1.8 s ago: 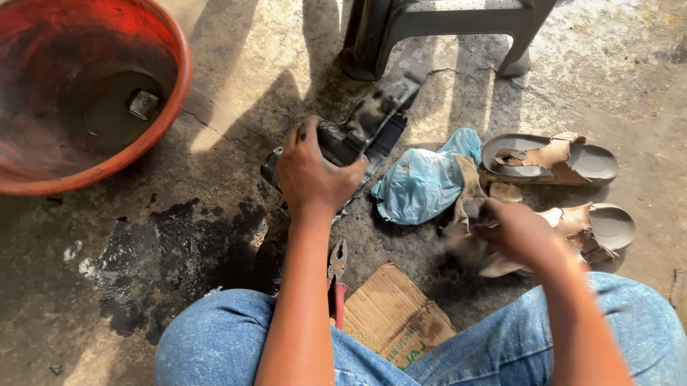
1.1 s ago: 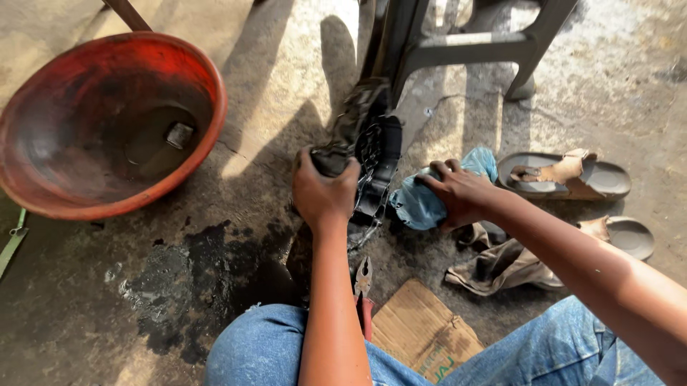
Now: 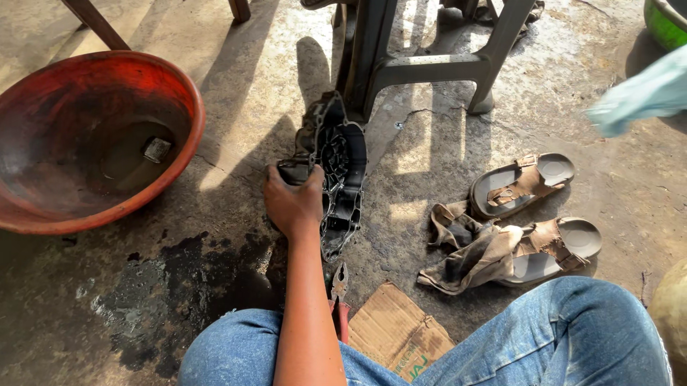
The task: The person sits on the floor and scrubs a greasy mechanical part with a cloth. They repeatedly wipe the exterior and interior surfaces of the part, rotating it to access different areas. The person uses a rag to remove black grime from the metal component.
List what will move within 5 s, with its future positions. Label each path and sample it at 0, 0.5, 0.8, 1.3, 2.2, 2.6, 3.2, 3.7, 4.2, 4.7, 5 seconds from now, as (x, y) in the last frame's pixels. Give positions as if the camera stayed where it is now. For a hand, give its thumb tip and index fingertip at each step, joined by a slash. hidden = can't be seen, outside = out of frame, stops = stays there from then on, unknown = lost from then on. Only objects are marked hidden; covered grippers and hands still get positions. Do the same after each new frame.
greasy black metal engine casing: (333, 172) (342, 170) (354, 173) (371, 174) (387, 173) stops
dirty beige rag: (470, 252) (470, 252) (456, 244) (430, 228) (410, 207) (412, 209) (393, 204) (391, 198) (397, 201) (405, 202) (409, 204)
light blue plastic bag: (649, 94) (619, 209) (588, 194) stops
left hand: (316, 170)/(291, 171) (339, 173)/(301, 158) (353, 183)/(316, 150) (372, 191)/(345, 155) (390, 189)/(358, 150) (392, 190)/(360, 150) (392, 185)/(360, 148) (384, 183)/(356, 147) (388, 188)/(357, 147) stops
right hand: (606, 164)/(654, 109) (581, 197)/(614, 159) (460, 246)/(463, 211) (447, 204)/(445, 201) (391, 255)/(387, 238) (398, 248)/(396, 228) (409, 237)/(401, 226) (406, 230)/(405, 210) (393, 239)/(390, 225) (380, 244)/(379, 221) (386, 241)/(382, 232)

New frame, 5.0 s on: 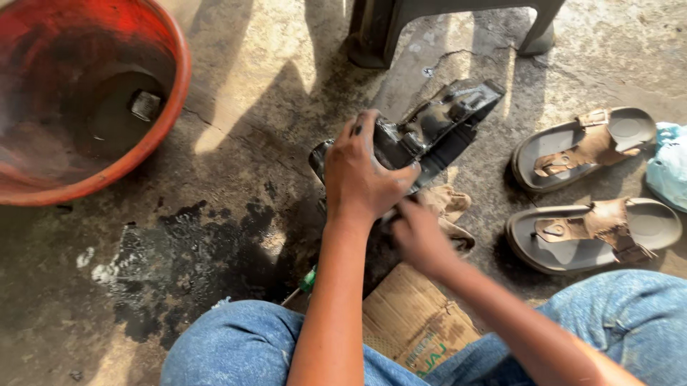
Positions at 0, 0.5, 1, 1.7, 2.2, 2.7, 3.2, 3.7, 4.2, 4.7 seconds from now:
dirty beige rag: (445, 206) (444, 182) (426, 217) (429, 218) (418, 213) (442, 201) (443, 199) (422, 231) (429, 225) (426, 208)
right hand: (404, 221)/(400, 210) (443, 188)/(443, 167) (438, 199)/(431, 202) (427, 182)/(420, 181) (417, 195)/(416, 183) (412, 221)/(416, 194) (480, 161)/(473, 148) (423, 216)/(425, 186) (429, 191)/(436, 176) (427, 213)/(433, 205)

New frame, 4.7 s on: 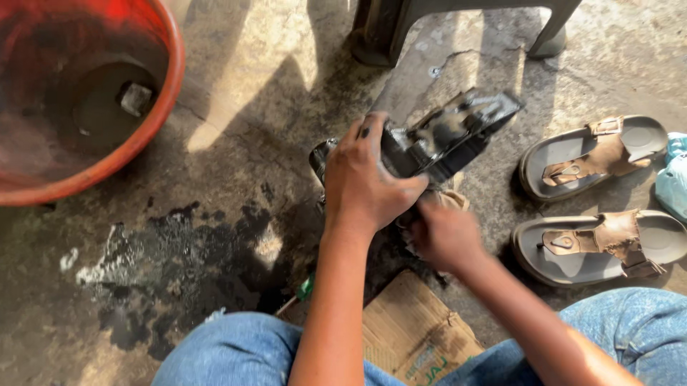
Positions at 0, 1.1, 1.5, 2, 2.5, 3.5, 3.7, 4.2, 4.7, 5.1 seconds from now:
dirty beige rag: (429, 214) (425, 234) (433, 233) (455, 207) (420, 239) (440, 231) (432, 233) (429, 233) (436, 233) (431, 236)
right hand: (430, 220)/(437, 211) (436, 204)/(444, 189) (443, 220)/(455, 213) (507, 157)/(500, 154) (430, 213)/(432, 195) (450, 198)/(458, 189) (443, 201)/(438, 199) (448, 201)/(446, 194) (447, 196)/(453, 186) (437, 197)/(436, 189)

